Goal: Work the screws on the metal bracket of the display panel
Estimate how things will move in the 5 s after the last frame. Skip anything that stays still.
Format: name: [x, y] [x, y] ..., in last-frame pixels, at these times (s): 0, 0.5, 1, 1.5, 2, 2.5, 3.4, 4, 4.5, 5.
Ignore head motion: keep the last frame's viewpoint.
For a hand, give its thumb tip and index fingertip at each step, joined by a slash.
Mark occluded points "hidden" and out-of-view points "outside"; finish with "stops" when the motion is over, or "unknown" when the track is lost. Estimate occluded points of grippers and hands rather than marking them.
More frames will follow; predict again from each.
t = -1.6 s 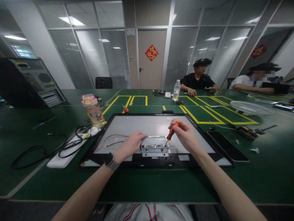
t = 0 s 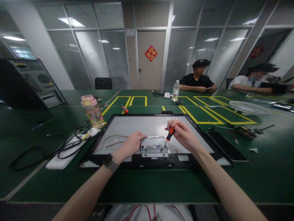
right hand: [175, 125]/[172, 127] [174, 127]/[170, 125] [174, 125]/[168, 123] [175, 126]/[171, 126] [174, 126]/[170, 125] [175, 125]/[169, 123] [174, 124]/[170, 121] [174, 124]/[170, 122] [175, 123]/[169, 120] [173, 129]/[171, 126]

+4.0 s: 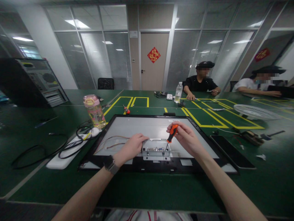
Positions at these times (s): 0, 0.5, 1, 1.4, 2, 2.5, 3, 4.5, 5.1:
right hand: [178, 127]/[173, 124] [178, 126]/[172, 123] [177, 131]/[174, 128] [176, 132]/[174, 128] [178, 129]/[173, 126] [177, 128]/[172, 123] [176, 132]/[173, 128] [176, 131]/[171, 128] [171, 132]/[170, 131]

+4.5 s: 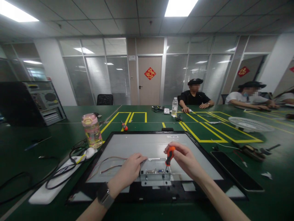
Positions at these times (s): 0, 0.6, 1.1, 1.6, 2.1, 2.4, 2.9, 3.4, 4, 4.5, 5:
right hand: [173, 151]/[169, 147] [169, 152]/[168, 151] [169, 150]/[167, 149] [171, 148]/[167, 147] [169, 147]/[163, 145] [167, 152]/[165, 149] [167, 151]/[162, 150] [166, 150]/[163, 147] [166, 149]/[164, 144] [169, 146]/[164, 142] [172, 146]/[164, 141]

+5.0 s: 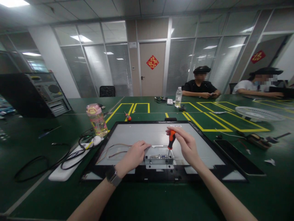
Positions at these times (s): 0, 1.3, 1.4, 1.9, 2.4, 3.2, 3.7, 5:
left hand: [143, 150]/[152, 147] [143, 150]/[152, 147] [143, 150]/[152, 147] [143, 151]/[152, 147] [143, 151]/[152, 147] [142, 150]/[152, 147] [142, 151]/[152, 147] [152, 162]/[153, 147]
right hand: [176, 133]/[167, 129] [173, 132]/[167, 132] [173, 134]/[168, 134] [172, 135]/[166, 127] [171, 135]/[167, 127] [170, 136]/[165, 129] [169, 138]/[166, 131] [169, 134]/[171, 128]

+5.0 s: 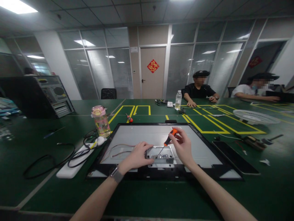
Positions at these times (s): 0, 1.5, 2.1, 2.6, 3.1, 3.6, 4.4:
orange and black screwdriver: [167, 142] [164, 145] [160, 148] [157, 145] [155, 145] [156, 146] [158, 146]
left hand: [154, 161]/[155, 147] [152, 152]/[155, 146] stops
right hand: [170, 135]/[172, 129] [166, 139]/[167, 133] [163, 144]/[162, 136] [159, 139]/[157, 133] [155, 141]/[152, 133] [159, 141]/[155, 134] [162, 138]/[156, 131]

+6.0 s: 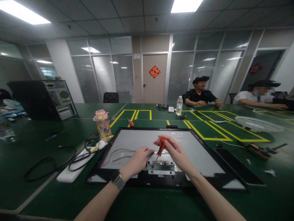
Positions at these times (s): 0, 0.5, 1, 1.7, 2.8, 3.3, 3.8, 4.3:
right hand: [165, 141]/[159, 138] [164, 142]/[158, 139] [161, 147]/[157, 144] [162, 146]/[157, 142] [160, 146]/[159, 143] [161, 146]/[156, 139] [160, 147]/[156, 139] [162, 146]/[158, 137]

